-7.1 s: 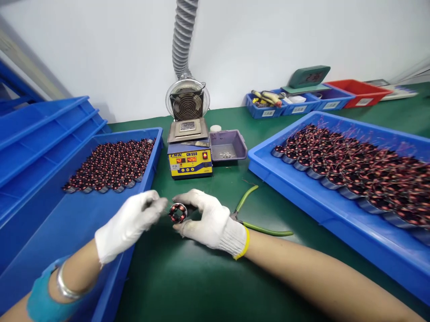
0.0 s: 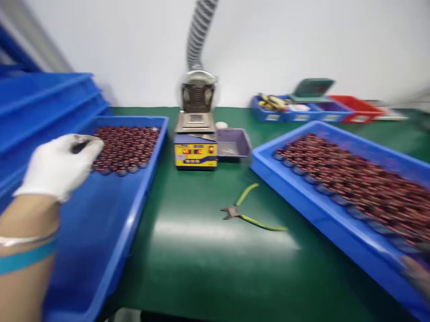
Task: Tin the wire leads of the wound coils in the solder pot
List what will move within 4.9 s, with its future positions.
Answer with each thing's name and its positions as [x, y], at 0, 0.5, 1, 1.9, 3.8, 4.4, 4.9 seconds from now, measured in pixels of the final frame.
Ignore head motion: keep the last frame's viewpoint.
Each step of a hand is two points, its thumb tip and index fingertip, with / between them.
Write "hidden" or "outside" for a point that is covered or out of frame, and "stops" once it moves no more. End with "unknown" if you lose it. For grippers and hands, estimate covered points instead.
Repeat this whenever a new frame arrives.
wound copper coil: hidden [113, 171] [111, 168] [203, 133] hidden hidden hidden
left hand: [94, 148]/[88, 148] [132, 174]/[122, 171] [134, 169]/[124, 172] [198, 224]/[189, 224] [195, 219]/[187, 224] stops

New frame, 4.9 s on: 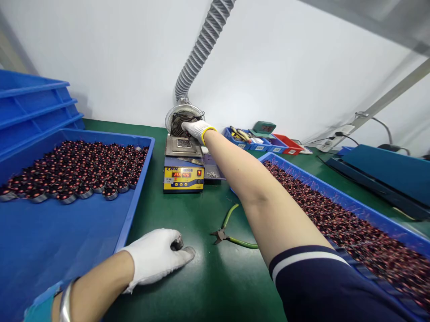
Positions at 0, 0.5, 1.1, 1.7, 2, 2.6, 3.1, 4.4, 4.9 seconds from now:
wound copper coil: hidden [195, 126] [213, 191] [224, 199] [227, 197] [232, 182] [213, 153] [275, 183] outside

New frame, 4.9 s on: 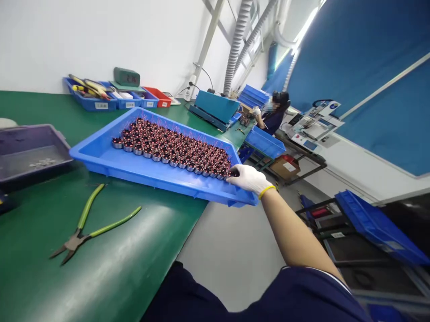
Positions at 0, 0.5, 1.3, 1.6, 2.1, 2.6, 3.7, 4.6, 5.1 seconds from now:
right hand: [229, 178]/[231, 171] [228, 178]/[233, 178] outside outside outside outside outside outside outside

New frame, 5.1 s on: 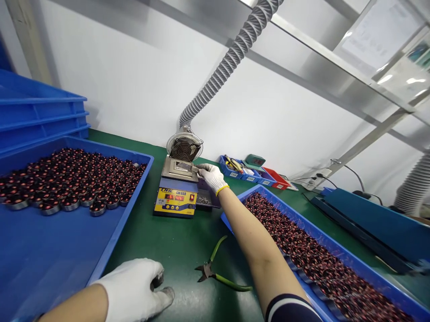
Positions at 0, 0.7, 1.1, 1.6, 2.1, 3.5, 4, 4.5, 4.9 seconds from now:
flat metal scraper: [192, 169] [196, 166] [199, 169] [198, 170] [192, 166] [208, 182] [176, 183] [181, 185] [181, 185]
wound copper coil: hidden hidden hidden hidden hidden hidden [86, 211] [100, 213] [152, 234]
left hand: [169, 286]/[155, 292] [168, 287]/[153, 291] [167, 290]/[156, 292] [166, 292]/[155, 293] [166, 292]/[156, 291] [172, 252]/[164, 249] [93, 220]/[86, 207] [120, 216]/[109, 214] [178, 237]/[157, 226]
right hand: [200, 170]/[196, 167] [203, 168]/[199, 165] [203, 169]/[201, 167] [201, 169]/[199, 170] [194, 165]/[193, 167] [220, 188]/[216, 183] [184, 210]/[178, 198] [165, 296]/[154, 285] [150, 258]/[158, 224]

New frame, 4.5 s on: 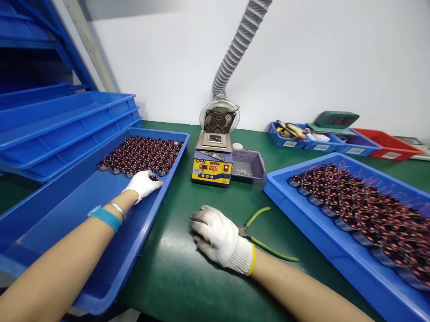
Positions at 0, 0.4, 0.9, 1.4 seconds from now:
wound copper coil: [154, 177] [183, 189] [226, 157] [211, 138]
left hand: [166, 180]/[160, 179] [204, 193]/[189, 185] [211, 209]/[197, 190] [200, 190]/[190, 174]
right hand: [199, 236]/[190, 227] [183, 206]/[188, 183] [218, 148]/[221, 149] [208, 139]/[207, 140]

